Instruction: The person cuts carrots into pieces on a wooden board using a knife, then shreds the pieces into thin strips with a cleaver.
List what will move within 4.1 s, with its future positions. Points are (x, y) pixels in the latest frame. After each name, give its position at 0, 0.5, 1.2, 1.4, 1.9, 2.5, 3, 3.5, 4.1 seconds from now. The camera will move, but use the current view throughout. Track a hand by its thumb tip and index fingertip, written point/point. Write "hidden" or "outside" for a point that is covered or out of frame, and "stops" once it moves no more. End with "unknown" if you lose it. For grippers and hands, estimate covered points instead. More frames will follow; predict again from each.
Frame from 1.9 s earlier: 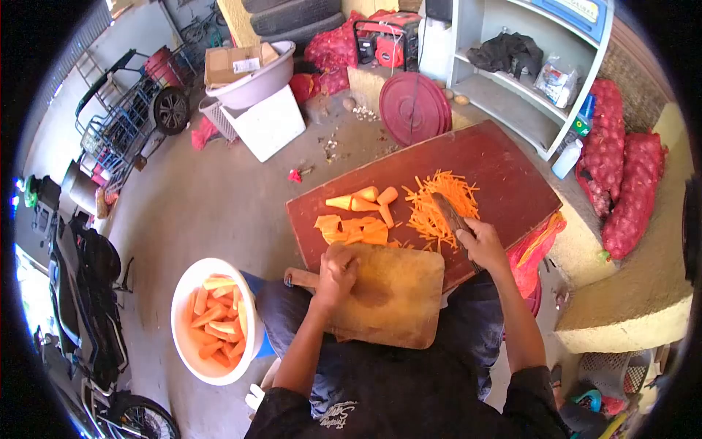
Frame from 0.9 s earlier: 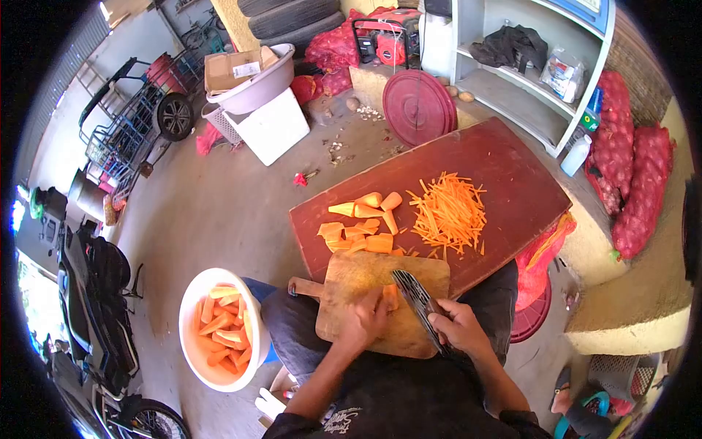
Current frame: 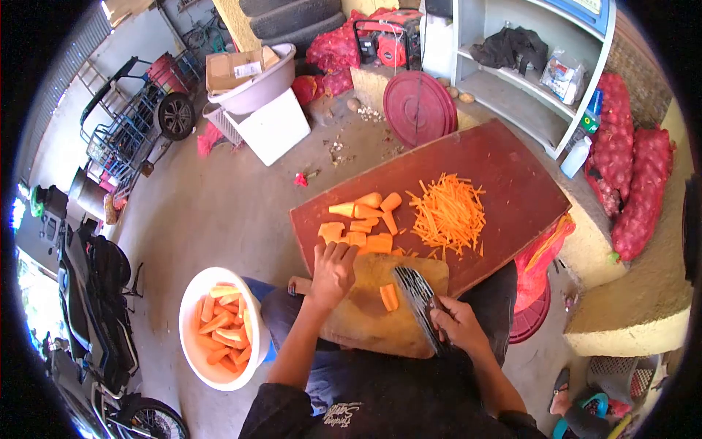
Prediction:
cleaver with patterned blade: (420, 301) (411, 304) (400, 311) (410, 307) (393, 309) (386, 303) (385, 310) (384, 310) (372, 298)
flat carrot slices: (389, 297) (389, 297) (379, 306) (378, 304) (373, 299) stops
narrow carrot slice: (342, 243) (370, 303) (370, 301) (370, 303) (368, 298) hidden hidden hidden hidden
left hand: (347, 263)/(355, 250) (364, 310)/(367, 299) (366, 310)/(362, 287) (371, 314)/(363, 289) (378, 311)/(367, 293) (374, 309)/(365, 295) (368, 313)/(365, 294) (365, 313)/(363, 295) (360, 318)/(362, 296)
right hand: (433, 312)/(427, 312) (421, 317)/(422, 319) (416, 320)/(412, 321) (423, 316)/(419, 316) (404, 320)/(402, 319) (402, 323)/(402, 309) (402, 338)/(402, 321) (393, 329)/(394, 314) (384, 321)/(386, 307)

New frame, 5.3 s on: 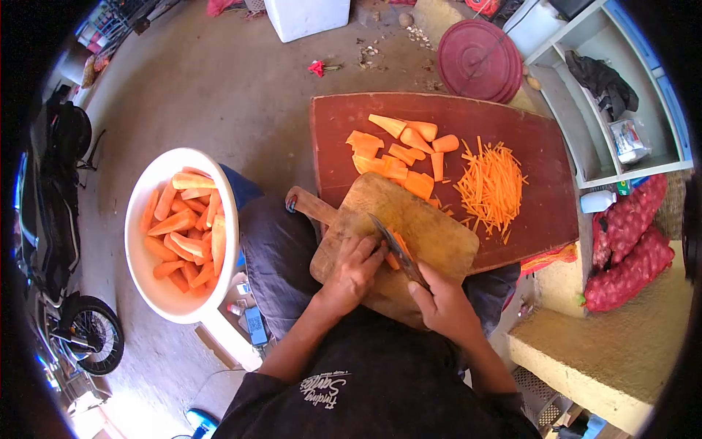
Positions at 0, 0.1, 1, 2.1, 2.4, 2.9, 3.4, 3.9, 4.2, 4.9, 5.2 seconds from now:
cleaver with patterned blade: (398, 251) (402, 258) (396, 251) (399, 267) (395, 262) (412, 264) (413, 275) (456, 259) (516, 234) (526, 222) (460, 266)
flat carrot slices: (396, 250) (397, 251) (398, 245) (398, 246) (399, 247) (391, 257) (392, 257) (443, 236) (507, 208) hidden hidden
left hand: (370, 270)/(384, 246) (370, 270)/(386, 246) (371, 272)/(386, 250) (367, 268)/(378, 250) (369, 272)/(379, 251) (369, 264)/(378, 246) (374, 263)/(391, 237) (421, 239)/(450, 212) (497, 202)/(520, 184) (476, 198)/(491, 180) (412, 186)/(411, 169)
right hand: (412, 285)/(413, 265) (416, 290)/(417, 272) (412, 284)/(411, 270) (416, 298)/(416, 287) (409, 293)/(411, 272) (432, 286)/(424, 280) (432, 278)/(420, 282) (478, 255)/(458, 261) (533, 229)/(519, 231) (539, 235)/(527, 236) (478, 275)/(468, 279)

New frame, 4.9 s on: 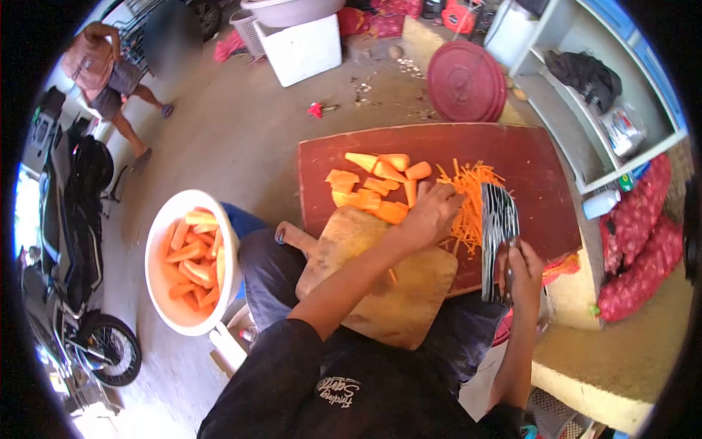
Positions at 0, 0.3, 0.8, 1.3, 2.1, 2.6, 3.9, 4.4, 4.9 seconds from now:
cleaver with patterned blade: (498, 236) (432, 286) (425, 292) (420, 283) (429, 285) (429, 286) (389, 294) (387, 301) (380, 294)
broad carrot slices: hidden hidden (378, 211) (372, 268) (366, 263) (366, 263) (367, 275) (368, 272) (369, 278)
small carrot slice: hidden hidden hidden hidden (390, 185) (384, 207) (359, 266) (360, 264) hidden
left hand: (449, 219)/(461, 200) (387, 214)/(386, 199) (387, 217)/(382, 205) (369, 255)/(369, 237) (384, 217)/(386, 211) (387, 212)/(388, 208) (357, 286)/(363, 268) stops
right hand: (512, 247)/(502, 250) (450, 293)/(442, 299) (440, 300)/(431, 305) (434, 299)/(431, 306) (440, 299)/(434, 301) (441, 300)/(434, 302) (398, 321)/(402, 313) (393, 332)/(399, 315) (385, 326)/(393, 308)

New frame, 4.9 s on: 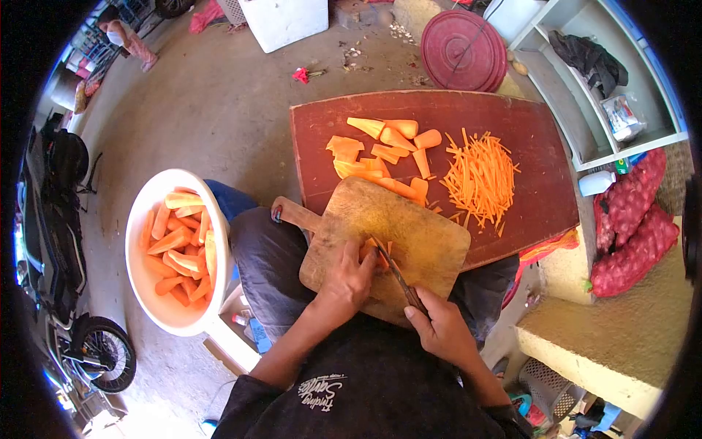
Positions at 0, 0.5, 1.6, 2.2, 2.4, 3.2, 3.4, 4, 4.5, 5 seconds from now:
cleaver with patterned blade: (398, 275) (391, 272) (395, 277) (395, 276) (393, 274) (386, 266) (385, 261) (376, 253) stops
left hand: (366, 271)/(374, 247) (364, 277)/(376, 252) (367, 283)/(378, 262) (365, 281)/(377, 257) (366, 282)/(379, 258) (363, 278)/(376, 260) (365, 280)/(377, 258) (362, 277)/(373, 257) stops
right hand: (407, 311)/(412, 289) (401, 307)/(404, 290) (403, 306)/(407, 288) (402, 307)/(404, 292) (400, 305)/(404, 285) (394, 299)/(398, 282) (397, 292)/(402, 277) (388, 285)/(391, 272) (395, 292)/(396, 276) (390, 291)/(396, 277)

